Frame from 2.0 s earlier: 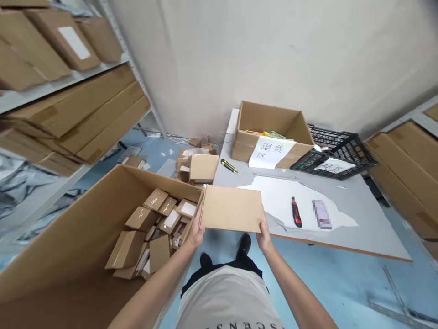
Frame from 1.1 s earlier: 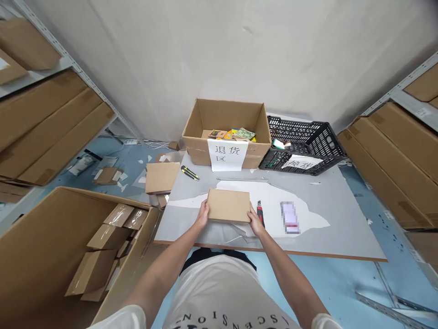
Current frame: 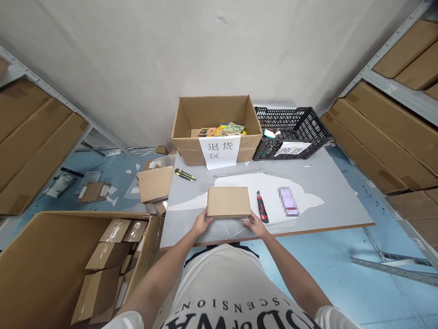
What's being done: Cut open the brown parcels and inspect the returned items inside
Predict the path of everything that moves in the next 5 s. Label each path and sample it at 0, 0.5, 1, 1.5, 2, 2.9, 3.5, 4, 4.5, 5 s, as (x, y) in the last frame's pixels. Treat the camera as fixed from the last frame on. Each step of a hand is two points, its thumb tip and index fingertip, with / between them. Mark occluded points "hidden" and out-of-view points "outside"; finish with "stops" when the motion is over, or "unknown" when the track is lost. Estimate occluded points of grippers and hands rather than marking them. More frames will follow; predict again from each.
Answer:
left hand: (214, 219)/(211, 206) (214, 216)/(213, 207) (210, 205)/(211, 203) (210, 207)/(209, 202) (209, 209)/(208, 203) (210, 215)/(211, 209) (209, 206)/(209, 204) (211, 208)/(210, 205) (208, 208)/(206, 206) (213, 226)/(211, 213)
right hand: (244, 221)/(244, 208) (246, 215)/(244, 212) (248, 202)/(247, 208) (247, 200)/(247, 204) (248, 199)/(246, 202) (246, 214)/(245, 202) (247, 203)/(245, 202) (245, 201)/(245, 204) (250, 202)/(247, 206) (245, 223)/(247, 210)

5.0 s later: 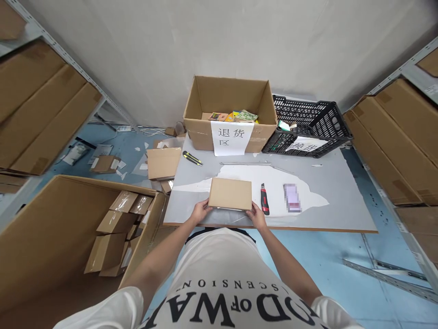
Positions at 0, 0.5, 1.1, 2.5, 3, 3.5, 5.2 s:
left hand: (215, 209)/(214, 198) (215, 203)/(214, 196) (214, 189)/(213, 190) (216, 204)/(211, 191) (214, 201)/(210, 189) (217, 190)/(214, 183) (213, 193)/(214, 190)
right hand: (247, 212)/(249, 200) (249, 204)/(249, 195) (252, 192)/(251, 194) (258, 193)/(254, 192) (251, 204)/(251, 193) (252, 189)/(251, 195) (253, 193)/(252, 188)

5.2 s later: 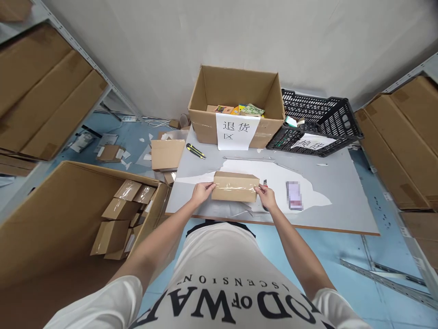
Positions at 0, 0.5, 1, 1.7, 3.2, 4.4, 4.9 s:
red and black utility knife: (265, 195) (265, 195) (272, 194) (269, 161) (203, 150) (290, 186) (290, 184)
left hand: (215, 186)/(216, 184) (219, 185)/(217, 178) (219, 183)/(215, 177) (227, 200)/(229, 189) (226, 201)/(229, 187) (227, 195)/(230, 186) (230, 197)/(229, 170)
right hand: (255, 188)/(254, 184) (255, 182)/(254, 183) (266, 183)/(266, 182) (269, 178)/(270, 165) (245, 179)/(234, 175) (284, 203)/(277, 189) (271, 197)/(272, 187)

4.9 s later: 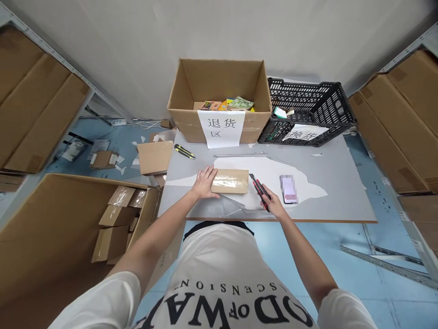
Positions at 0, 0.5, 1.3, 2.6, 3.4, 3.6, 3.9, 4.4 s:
red and black utility knife: (260, 192) (260, 193) (261, 201) (251, 182) (240, 158) (241, 159) (248, 170) (249, 204)
left hand: (220, 197)/(217, 170) (222, 197)/(218, 169) (222, 196)/(218, 168) (202, 176)/(205, 173) (218, 200)/(217, 197) (218, 199)/(216, 198) (215, 195)/(212, 194) (223, 156)/(223, 152)
right hand: (262, 194)/(263, 184) (262, 195)/(261, 184) (264, 204)/(261, 194) (252, 181)/(253, 182) (238, 157)/(240, 156) (239, 157)/(241, 157) (247, 171)/(249, 170) (251, 204)/(250, 203)

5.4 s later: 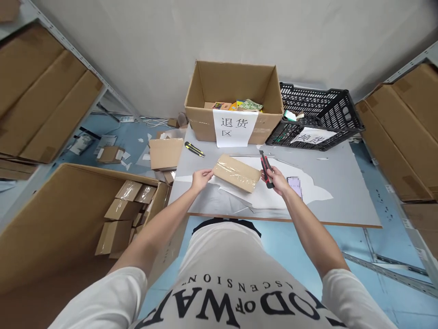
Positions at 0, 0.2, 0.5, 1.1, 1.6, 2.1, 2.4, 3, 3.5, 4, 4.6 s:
red and black utility knife: (266, 169) (263, 165) (261, 166) (269, 189) (266, 191) (269, 194) (270, 200) (270, 206) (277, 206) (275, 186) (264, 186)
left hand: (215, 172)/(213, 171) (215, 183)/(213, 181) (216, 187)/(212, 186) (227, 190)/(228, 165) (231, 192)/(231, 165) (232, 191)/(231, 166) (231, 191)/(231, 166) (232, 192)/(231, 166) (231, 194)/(230, 167) (230, 193)/(231, 172) (230, 202)/(234, 184)
right hand: (265, 170)/(266, 169) (262, 165)/(263, 164) (259, 166)/(261, 165) (271, 191)/(269, 185) (268, 192)/(265, 187) (269, 195)/(266, 190) (270, 202)/(266, 196) (272, 208)/(267, 202) (279, 206)/(275, 199) (277, 192)/(277, 183) (262, 196)/(266, 187)

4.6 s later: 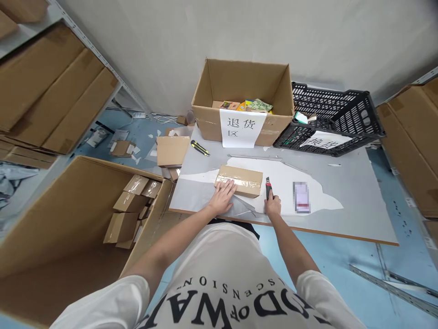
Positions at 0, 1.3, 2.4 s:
left hand: (232, 205)/(237, 186) (231, 212)/(237, 189) (216, 192)/(225, 168)
right hand: (266, 200)/(271, 191) (249, 172)/(248, 170) (244, 193)/(245, 178)

